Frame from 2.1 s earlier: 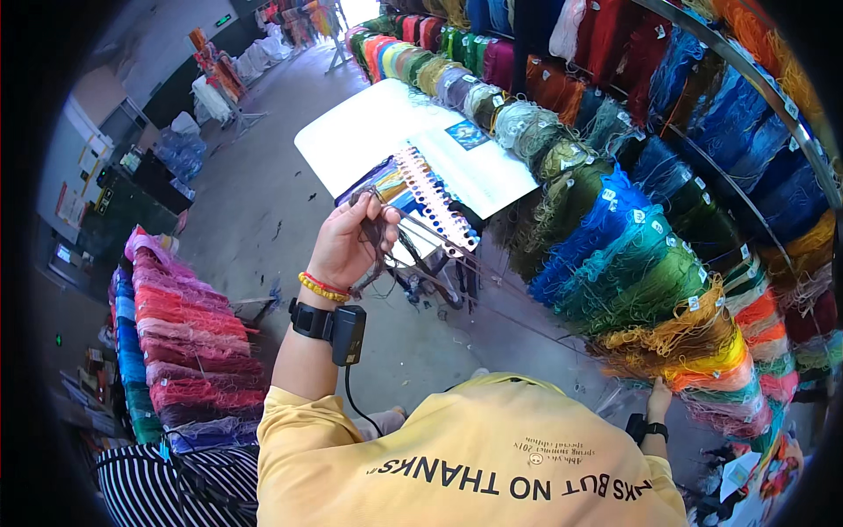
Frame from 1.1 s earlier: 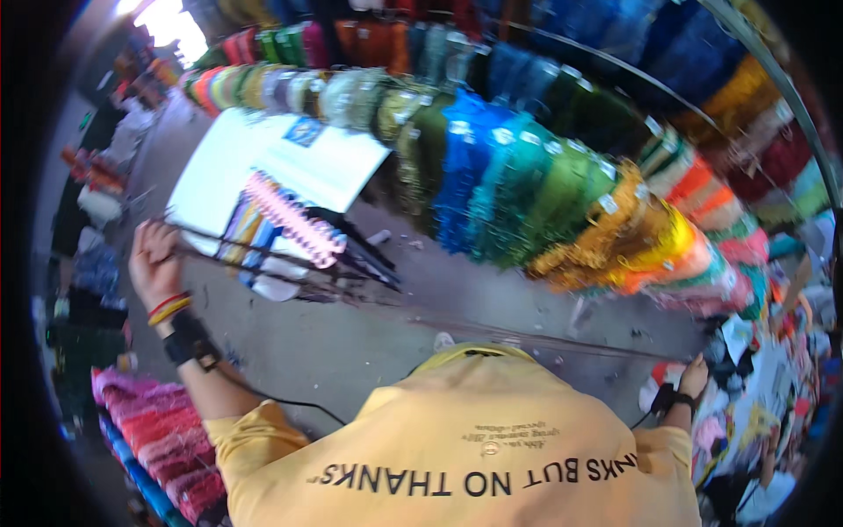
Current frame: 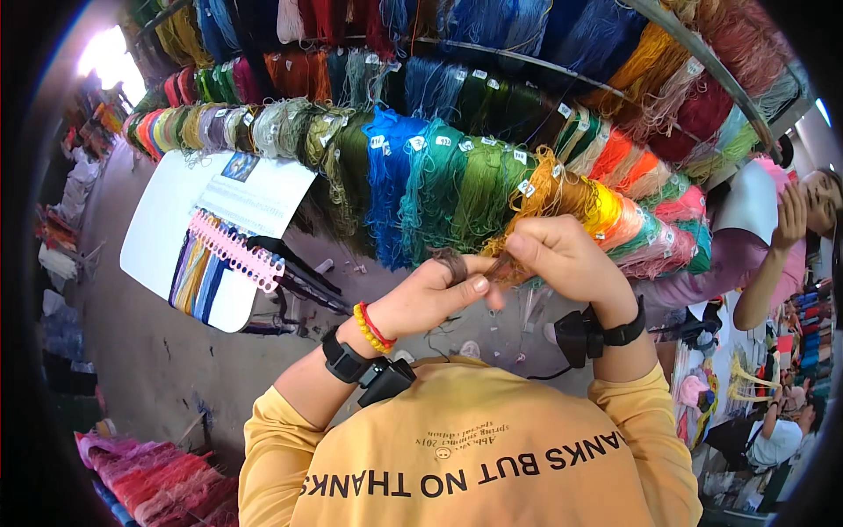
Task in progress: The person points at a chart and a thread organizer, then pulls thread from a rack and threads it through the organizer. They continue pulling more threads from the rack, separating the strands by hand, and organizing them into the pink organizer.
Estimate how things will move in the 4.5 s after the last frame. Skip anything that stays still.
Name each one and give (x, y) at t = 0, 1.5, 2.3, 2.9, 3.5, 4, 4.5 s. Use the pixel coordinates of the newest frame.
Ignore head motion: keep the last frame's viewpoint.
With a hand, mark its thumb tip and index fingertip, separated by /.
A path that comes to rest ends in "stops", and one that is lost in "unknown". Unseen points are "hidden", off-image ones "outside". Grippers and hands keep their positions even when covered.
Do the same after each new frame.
brown thread bundle: (477, 269) (229, 255) (344, 158) (360, 164) (297, 169) (394, 234) (389, 238)
right hand: (509, 245)/(526, 262) (346, 295)/(360, 302) (429, 270)/(421, 271) (506, 311)/(501, 322) (536, 321)/(532, 320) (414, 225)/(418, 203) (415, 241)/(423, 228)

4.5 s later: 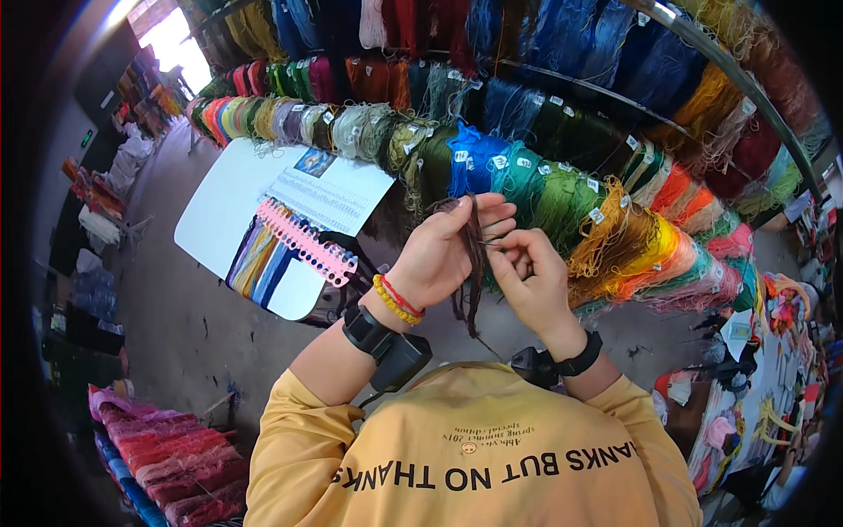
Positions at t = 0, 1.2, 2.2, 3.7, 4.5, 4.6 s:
brown thread bundle: (473, 250) (476, 274) (498, 272) (506, 256) (529, 247) (531, 247)
left hand: (464, 196)/(501, 200) (489, 225)/(509, 244) (312, 188)/(325, 193) (296, 217)/(318, 231) (519, 301)/(520, 297) (514, 298)/(514, 295)
right hand: (496, 256)/(505, 245) (523, 248)/(519, 255) (662, 350)/(656, 353) (648, 147)/(639, 130) (602, 157)/(582, 139) (607, 155)/(590, 138)

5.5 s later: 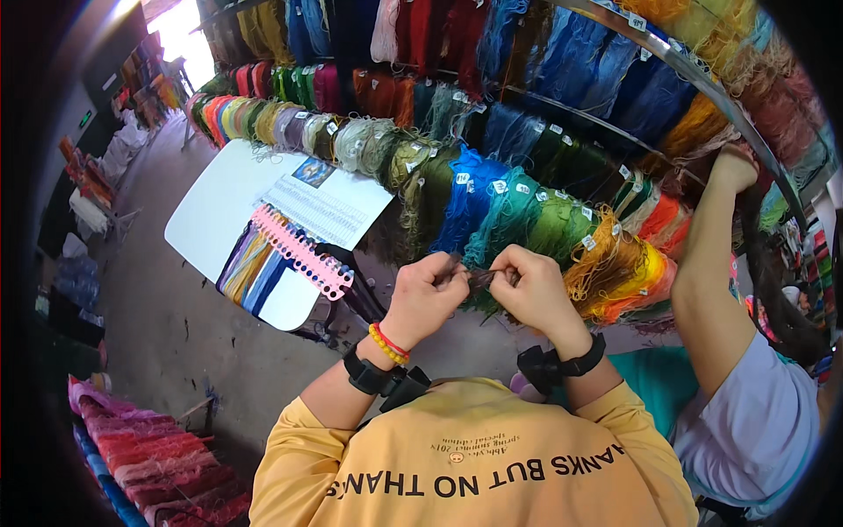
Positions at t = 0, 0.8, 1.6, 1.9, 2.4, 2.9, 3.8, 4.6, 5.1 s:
brown thread bundle: (474, 278) (452, 272) (435, 294) (396, 292) (324, 296) (243, 362) (422, 315) (419, 304) (413, 294)
left hand: (464, 276)/(460, 277) (453, 270)/(449, 278) (424, 261)/(428, 257) (370, 246)/(379, 252) (221, 268)/(232, 232) (134, 312)/(134, 289) (403, 274)/(437, 272) (419, 272)/(440, 274) (417, 269)/(426, 262)
right hand: (494, 277)/(494, 270) (476, 274)/(474, 264) (479, 292)/(482, 280) (492, 294)/(496, 295) (529, 312)/(530, 305) (553, 329)/(553, 332) (462, 296)/(461, 294) (446, 291)/(443, 290) (441, 287)/(437, 289)

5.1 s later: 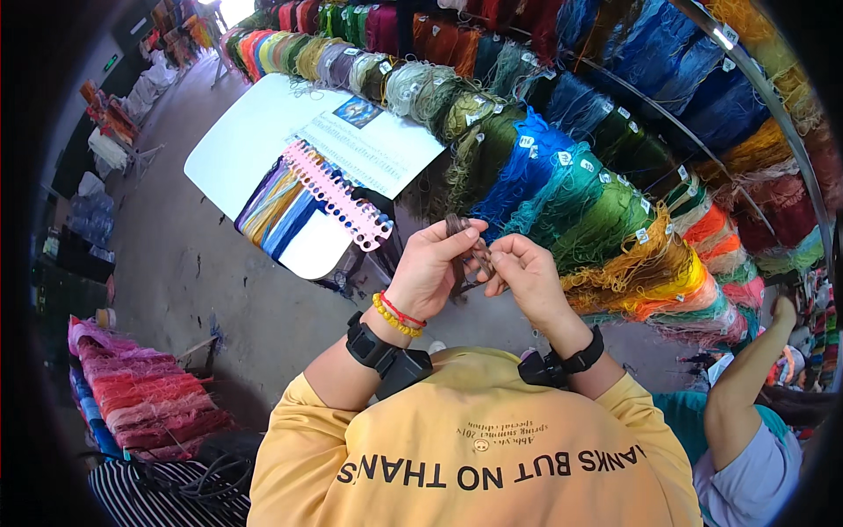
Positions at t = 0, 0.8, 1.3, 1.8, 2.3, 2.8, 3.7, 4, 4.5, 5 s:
left hand: (471, 231)/(481, 224) (455, 219)/(474, 229) (468, 228)/(488, 233) (464, 229)/(485, 234) (459, 231)/(479, 242) (464, 225)/(497, 230) (468, 228)/(492, 228) (469, 235)/(486, 231) (468, 235)/(486, 233) (432, 211)/(474, 219)
right hand: (493, 254)/(487, 255) (514, 237)/(501, 240) (484, 251)/(478, 247) (479, 256)/(481, 257) (498, 246)/(487, 244) (475, 256)/(473, 253) (477, 248)/(475, 251) (480, 250)/(478, 252) (486, 252)/(486, 255) (533, 231)/(506, 222)

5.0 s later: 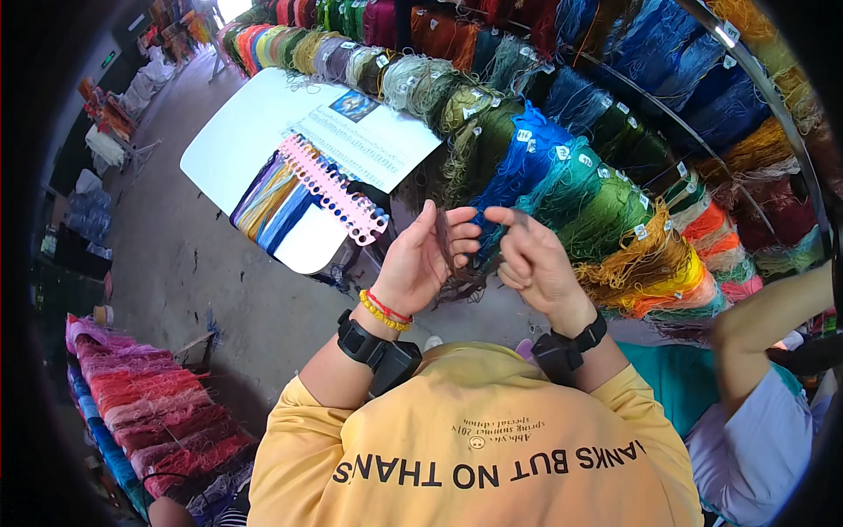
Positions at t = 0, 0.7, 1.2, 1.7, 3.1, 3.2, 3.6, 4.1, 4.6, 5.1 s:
brown thread bundle: (445, 248) (472, 257) (468, 249) (472, 250) (476, 265) (481, 269) (468, 278) (479, 295) (434, 261) (430, 247)
left hand: (428, 204)/(470, 213) (461, 227)/(488, 222) (463, 231)/(479, 229) (464, 227)/(482, 229) (440, 255)/(452, 255) (424, 251)/(432, 260) (464, 254)/(466, 267) (334, 247)/(349, 266) (150, 309)/(152, 305) (173, 281)/(178, 272)
right hand: (530, 225)/(503, 216) (469, 245)/(466, 246) (471, 241)/(469, 241) (469, 251)/(470, 252) (548, 216)/(544, 220) (534, 233)/(540, 229) (489, 274)/(498, 264) (618, 215)/(614, 228) (714, 229)/(708, 228) (628, 187)/(618, 188)

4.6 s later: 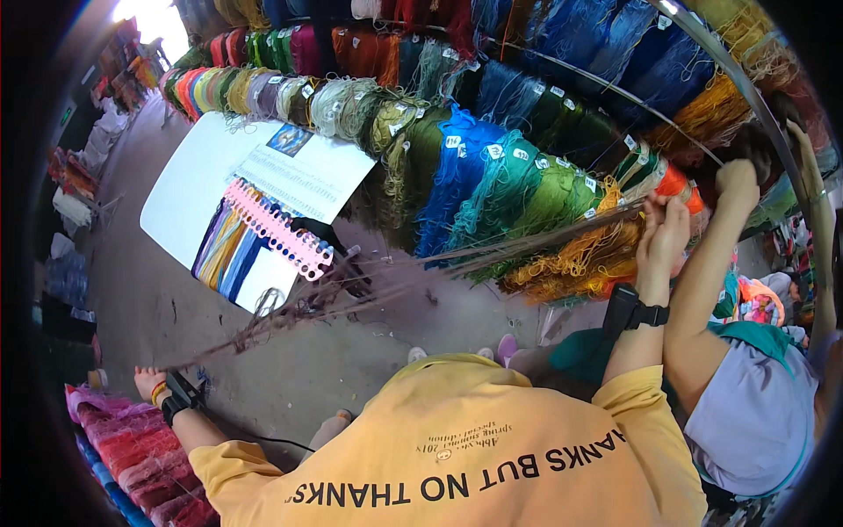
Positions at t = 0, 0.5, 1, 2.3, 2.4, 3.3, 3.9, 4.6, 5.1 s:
brown thread bundle: (382, 283) (374, 271) (352, 278) (232, 239) (232, 240) (231, 246) (233, 250) (219, 249) (223, 250)
pink thread organizer: (278, 228) (278, 228) (278, 228) (271, 231) (271, 232) (279, 238) (283, 241) (278, 241) (253, 246)
left hand: (137, 368)/(138, 364) (152, 339)/(155, 330) (256, 263)/(265, 260) (250, 227)/(251, 228) (251, 227)/(252, 227) (256, 227)/(261, 228) (223, 258)/(224, 261) (210, 240)/(225, 237) (232, 239)/(244, 234)
right hand: (672, 198)/(665, 198) (563, 177)/(553, 179) (418, 138)/(417, 139) (258, 228)/(259, 218) (260, 228)/(261, 218) (259, 223)/(267, 218) (274, 232)/(269, 221) (266, 229)/(269, 220) (255, 248)/(241, 219)

